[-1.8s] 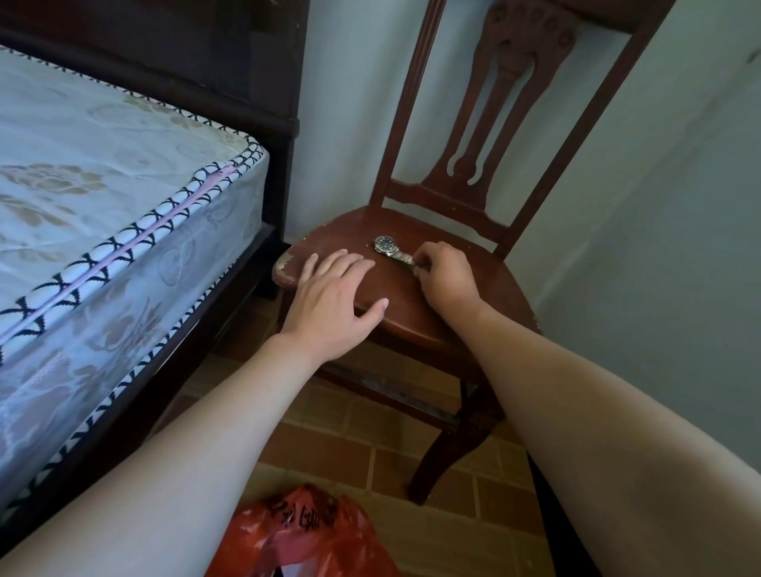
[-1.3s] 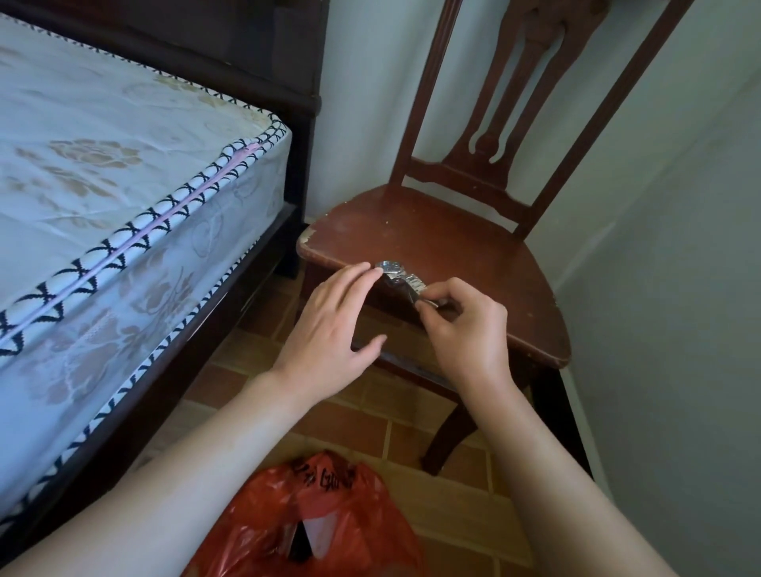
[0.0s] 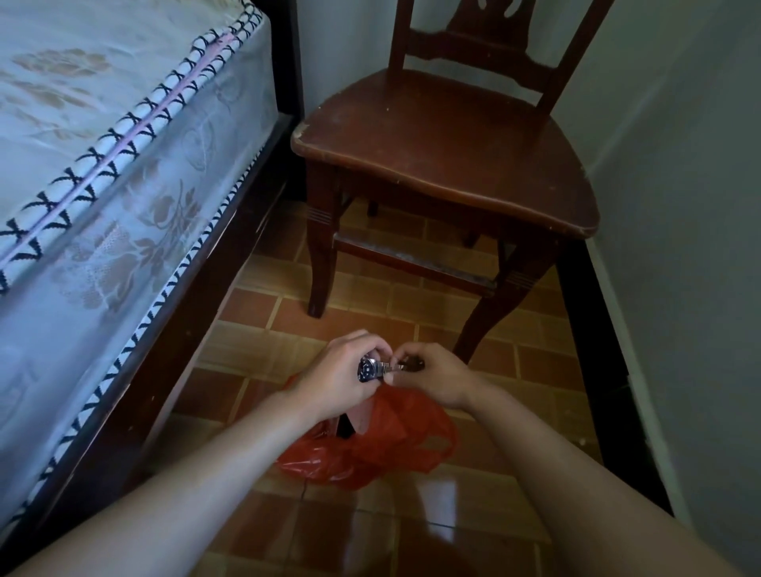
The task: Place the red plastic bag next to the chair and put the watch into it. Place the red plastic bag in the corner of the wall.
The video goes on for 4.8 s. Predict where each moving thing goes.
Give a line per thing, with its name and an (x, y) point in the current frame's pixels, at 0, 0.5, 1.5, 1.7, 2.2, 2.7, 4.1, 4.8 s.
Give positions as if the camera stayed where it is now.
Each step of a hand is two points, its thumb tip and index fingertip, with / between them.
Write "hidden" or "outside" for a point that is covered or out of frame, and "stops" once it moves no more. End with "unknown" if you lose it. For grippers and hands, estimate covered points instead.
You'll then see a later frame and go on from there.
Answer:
silver metal wristwatch: (378, 369) (353, 410) (319, 437) (319, 437) hidden hidden hidden hidden
red plastic bag with black lettering: (369, 438) (355, 436) (340, 437) (346, 435) (377, 430) (391, 417) hidden hidden
left hand: (381, 380)/(390, 357) (326, 408)/(331, 390) (287, 398)/(301, 382) (310, 390)/(319, 379) (359, 373)/(371, 367) (368, 355)/(399, 339) unknown
right hand: (385, 377)/(391, 373) (371, 405)/(367, 399) (384, 384)/(365, 386) (384, 390)/(373, 382) (440, 436)/(444, 437) (421, 343)/(411, 338) unknown

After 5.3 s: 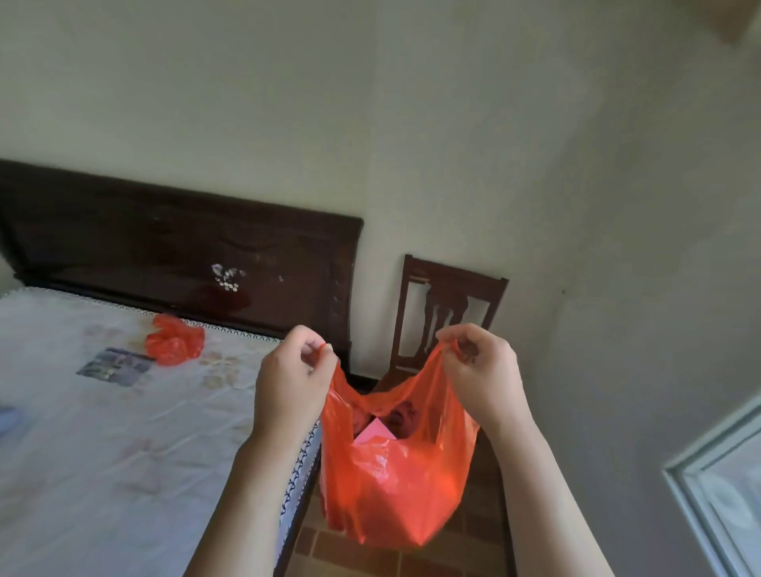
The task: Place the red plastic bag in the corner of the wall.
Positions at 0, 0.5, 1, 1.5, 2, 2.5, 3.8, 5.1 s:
red plastic bag with black lettering: (392, 464) (281, 364) (184, 404) (136, 409) outside hidden hidden hidden
left hand: (327, 347)/(324, 356) (222, 316)/(214, 324) (88, 357)/(75, 363) (4, 432)/(10, 437) outside unknown
right hand: (451, 347)/(437, 339) (351, 302)/(333, 293) (241, 292)/(224, 283) (163, 330)/(144, 324) outside unknown

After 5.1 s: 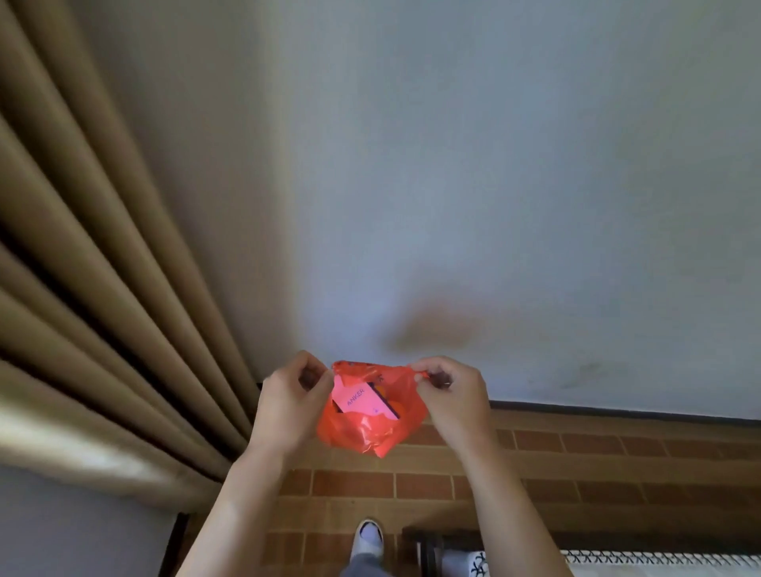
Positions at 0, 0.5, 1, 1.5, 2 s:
red plastic bag with black lettering: (371, 408) (379, 384) (361, 377) (348, 390) (345, 387)
left hand: (328, 374)/(325, 385) (347, 366)/(345, 369) (338, 377)/(338, 379) (328, 390)/(328, 391) (337, 392)/(339, 387)
right hand: (422, 381)/(411, 372) (403, 369)/(395, 361) (382, 382)/(379, 375) (366, 394)/(361, 388) (359, 391)/(352, 384)

